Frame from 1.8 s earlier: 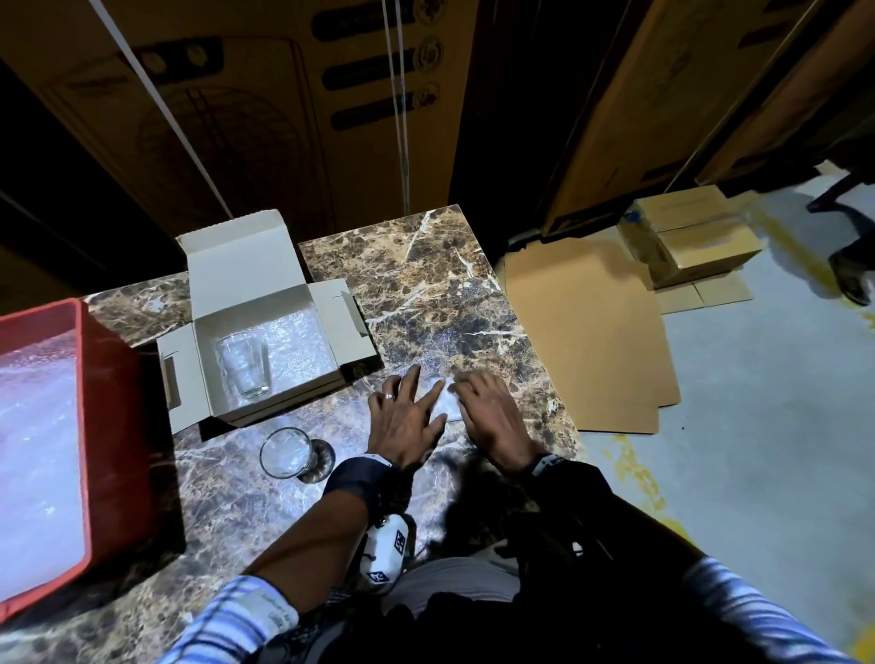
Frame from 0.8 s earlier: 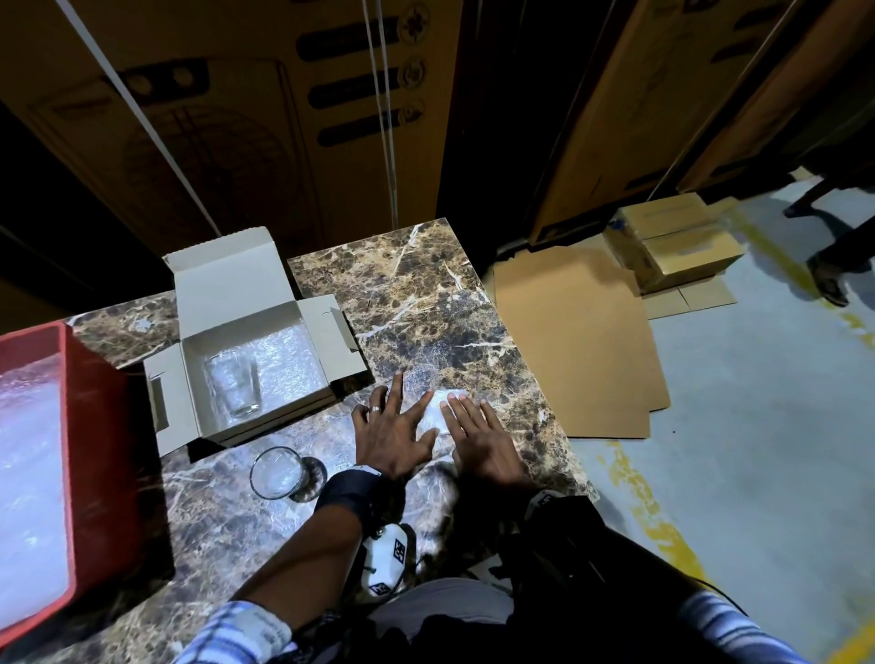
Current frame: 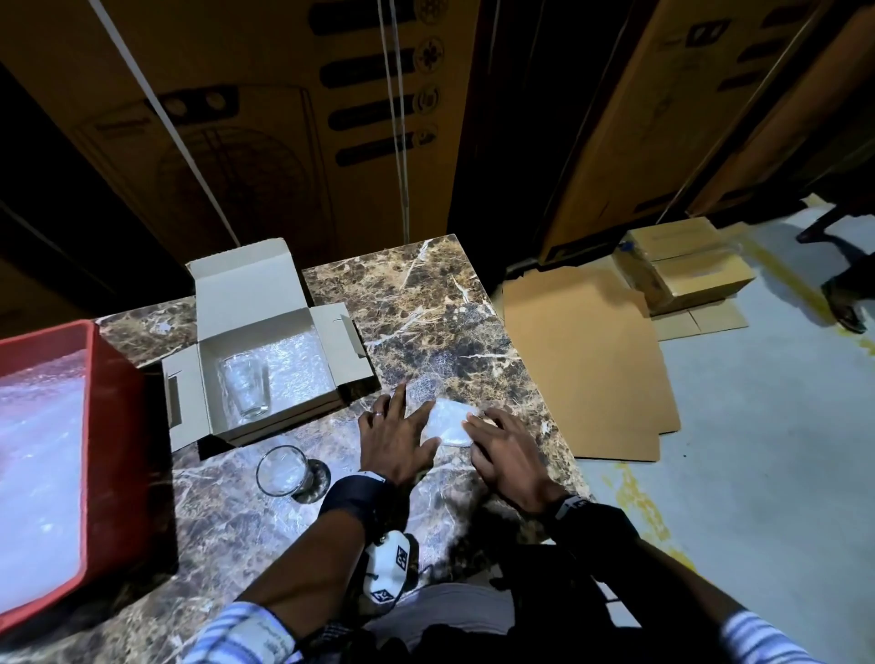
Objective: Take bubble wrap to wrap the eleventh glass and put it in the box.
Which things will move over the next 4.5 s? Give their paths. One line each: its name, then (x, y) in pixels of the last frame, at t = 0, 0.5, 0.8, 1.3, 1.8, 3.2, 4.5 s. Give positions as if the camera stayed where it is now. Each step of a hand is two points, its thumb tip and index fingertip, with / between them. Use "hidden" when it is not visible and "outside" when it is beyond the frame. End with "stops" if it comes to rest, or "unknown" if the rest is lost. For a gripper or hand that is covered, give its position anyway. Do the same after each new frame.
small folded bubble wrap piece: (450, 422) (446, 420) (443, 427) (452, 430) (447, 433) (304, 437) (262, 484)
left hand: (439, 438)/(430, 400) (444, 452)/(440, 407) (446, 445)/(440, 434) (437, 428)/(439, 404) (437, 426)/(439, 416) (275, 464)/(278, 422) (289, 499)/(277, 452)
right hand: (474, 447)/(464, 426) (450, 448)/(449, 423) (453, 441)/(451, 434) (460, 425)/(457, 427) (451, 433)/(449, 424) (319, 435)/(291, 427) (276, 485)/(259, 481)

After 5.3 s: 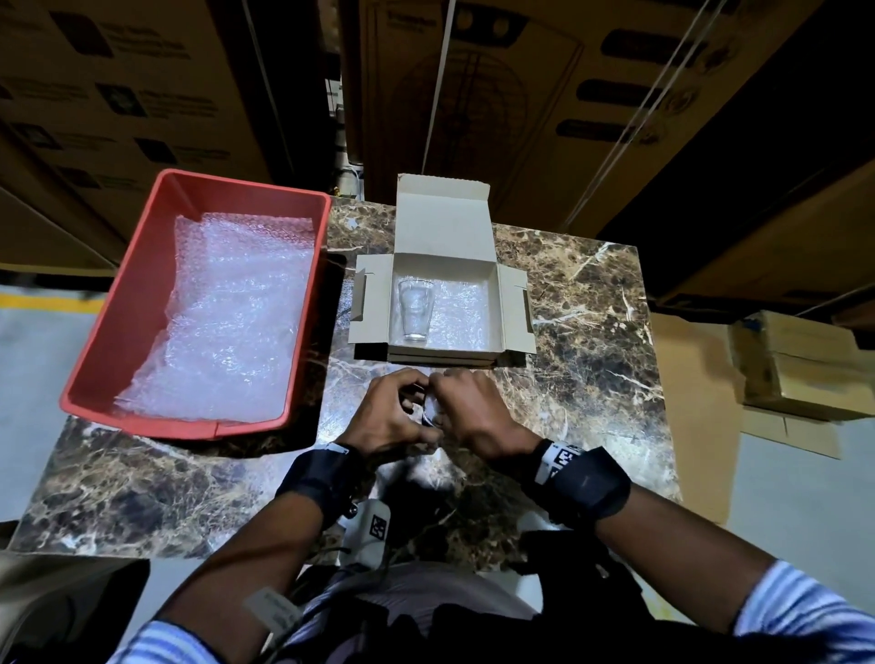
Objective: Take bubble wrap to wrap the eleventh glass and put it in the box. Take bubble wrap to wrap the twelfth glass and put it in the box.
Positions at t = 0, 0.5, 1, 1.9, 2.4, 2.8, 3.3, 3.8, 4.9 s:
small folded bubble wrap piece: (431, 407) (434, 409) (444, 410) (471, 324) (465, 300) (459, 306) (458, 305) hidden hidden
clear drinking glass: (420, 405) (425, 406) (439, 408) (466, 332) (461, 308) stops
large bubble wrap sheet: (230, 318) (230, 318) (230, 318) (230, 318) (230, 318) (230, 318) (230, 318) (230, 318) (228, 290)
left hand: (433, 439)/(436, 398) (442, 435)/(436, 398) (447, 440)/(438, 401) (460, 294)/(460, 304) (406, 288)/(397, 271) (391, 296)/(392, 279) (388, 283)/(386, 261) (260, 262)/(269, 251) (225, 296)/(222, 316)
right hand: (446, 414)/(433, 392) (433, 437)/(435, 421) (462, 404)/(446, 400) (464, 344)/(474, 316) (446, 309)/(475, 300) (446, 321)/(469, 326) (449, 319)/(471, 322) (298, 274)/(286, 272) (248, 341)/(234, 270)

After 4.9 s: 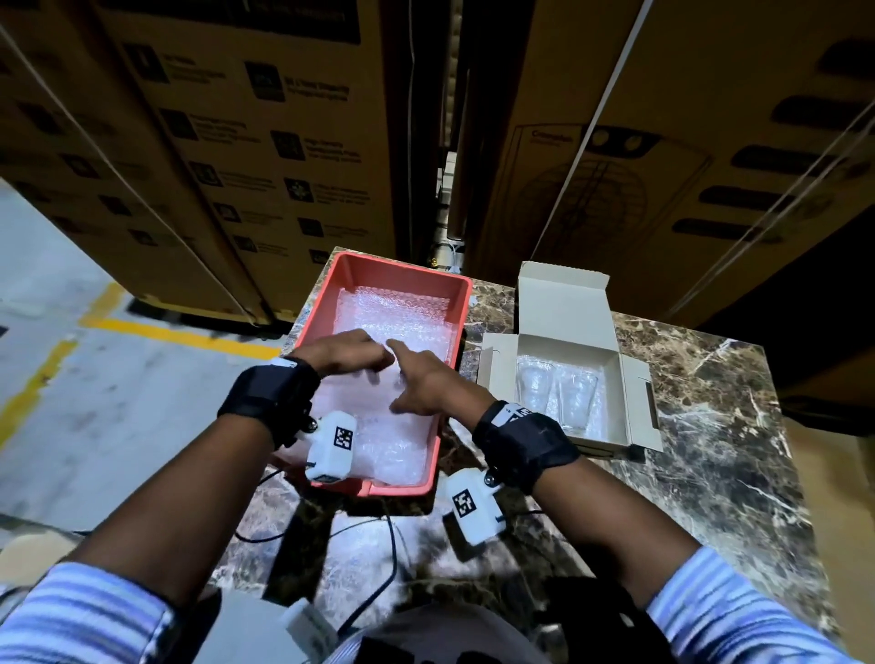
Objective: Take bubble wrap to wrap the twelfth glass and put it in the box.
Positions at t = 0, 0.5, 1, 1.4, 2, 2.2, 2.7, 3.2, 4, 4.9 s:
large bubble wrap sheet: (386, 359) (424, 331) (502, 349) (579, 400) (672, 500) (670, 522) (658, 543) (657, 553) (632, 552) (567, 532)
left hand: (389, 366)/(379, 382) (414, 279)/(429, 289) (479, 326)/(465, 326) (551, 343)/(548, 358) (603, 458)/(600, 448) (590, 454)/(584, 451) (529, 488)/(527, 452) (523, 515)/(525, 488) (527, 535)/(530, 482) (498, 531)/(497, 486)
right hand: (395, 406)/(388, 340) (480, 311)/(480, 335) (569, 322)/(568, 317) (605, 405)/(591, 362) (752, 473)/(738, 468) (798, 494)/(767, 482) (796, 551)/(788, 561) (819, 571)/(821, 566) (799, 587)/(815, 593) (599, 519)/(605, 502)

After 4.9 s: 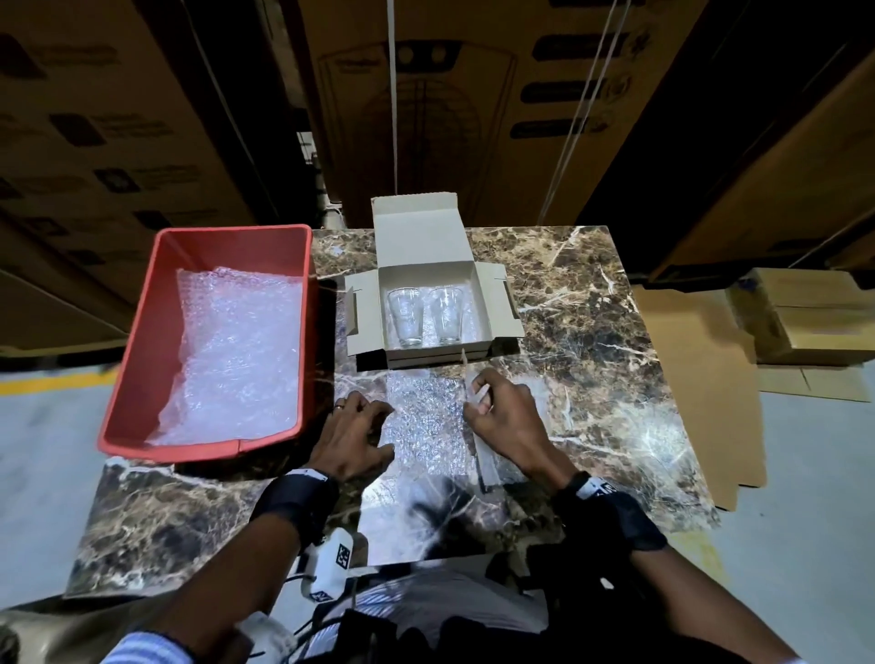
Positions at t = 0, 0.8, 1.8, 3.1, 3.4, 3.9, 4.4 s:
large bubble wrap sheet: (444, 427) (457, 420) (503, 427) (578, 432) (575, 442) (581, 447) (574, 437)
left hand: (393, 449)/(389, 412) (397, 427)/(396, 405) (474, 464)/(494, 422) (599, 501)/(590, 456) (593, 531)/(583, 483) (576, 478)/(568, 448) (551, 482)/(560, 449)
right hand: (469, 406)/(471, 391) (414, 416)/(405, 405) (552, 415)/(559, 411) (609, 505)/(623, 475) (594, 519)/(625, 462) (600, 410)/(597, 389) (578, 388)/(580, 392)

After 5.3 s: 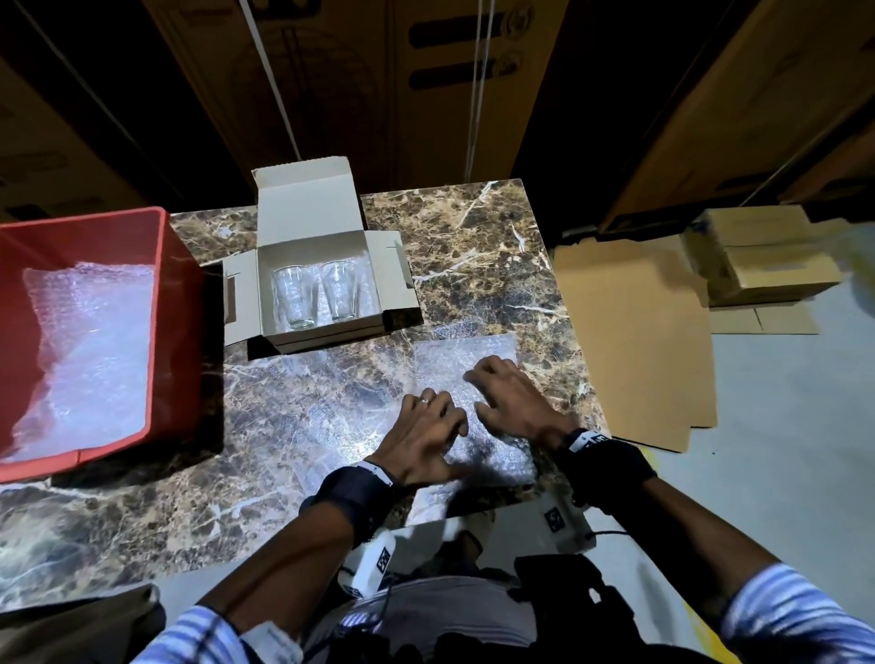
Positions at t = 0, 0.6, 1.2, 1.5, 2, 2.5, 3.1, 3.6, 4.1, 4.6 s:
large bubble wrap sheet: (469, 404) (472, 401) (471, 382) (467, 374) (460, 367) (461, 374) (465, 376) stops
left hand: (471, 470)/(460, 434) (463, 479)/(457, 467) (448, 405)/(445, 380) (435, 401)/(419, 353) (457, 380)/(447, 341) (453, 399)/(441, 357) (451, 407)/(448, 365) (442, 416)/(449, 407) (440, 385)/(441, 364) (435, 377)/(439, 356)
right hand: (477, 401)/(465, 375) (490, 428)/(467, 417) (499, 392)/(493, 374) (489, 358)/(485, 338) (477, 363)/(467, 335) (463, 393)/(471, 348) (476, 416)/(475, 381) (482, 406)/(484, 407) (505, 386)/(502, 372) (498, 370)/(499, 365)

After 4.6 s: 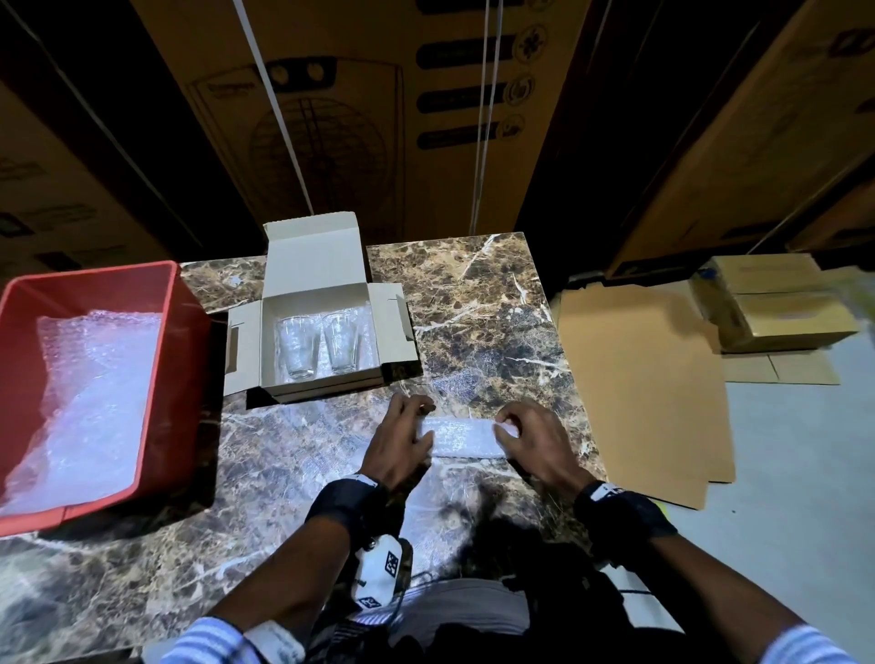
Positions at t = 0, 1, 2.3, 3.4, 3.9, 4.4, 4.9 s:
large bubble wrap sheet: (466, 438) (467, 439) (464, 430) (467, 426) (426, 400) (313, 296) (307, 298)
left hand: (432, 433)/(437, 411) (448, 482)/(451, 433) (439, 426)/(444, 409) (437, 437)/(442, 425) (387, 403)/(402, 384) (268, 305)/(281, 290) (276, 303)/(278, 292)
right hand: (497, 427)/(498, 421) (484, 478)/(487, 429) (494, 425)/(491, 427) (493, 426)/(487, 427) (459, 399)/(449, 391) (353, 295)/(344, 288) (343, 299)/(341, 288)

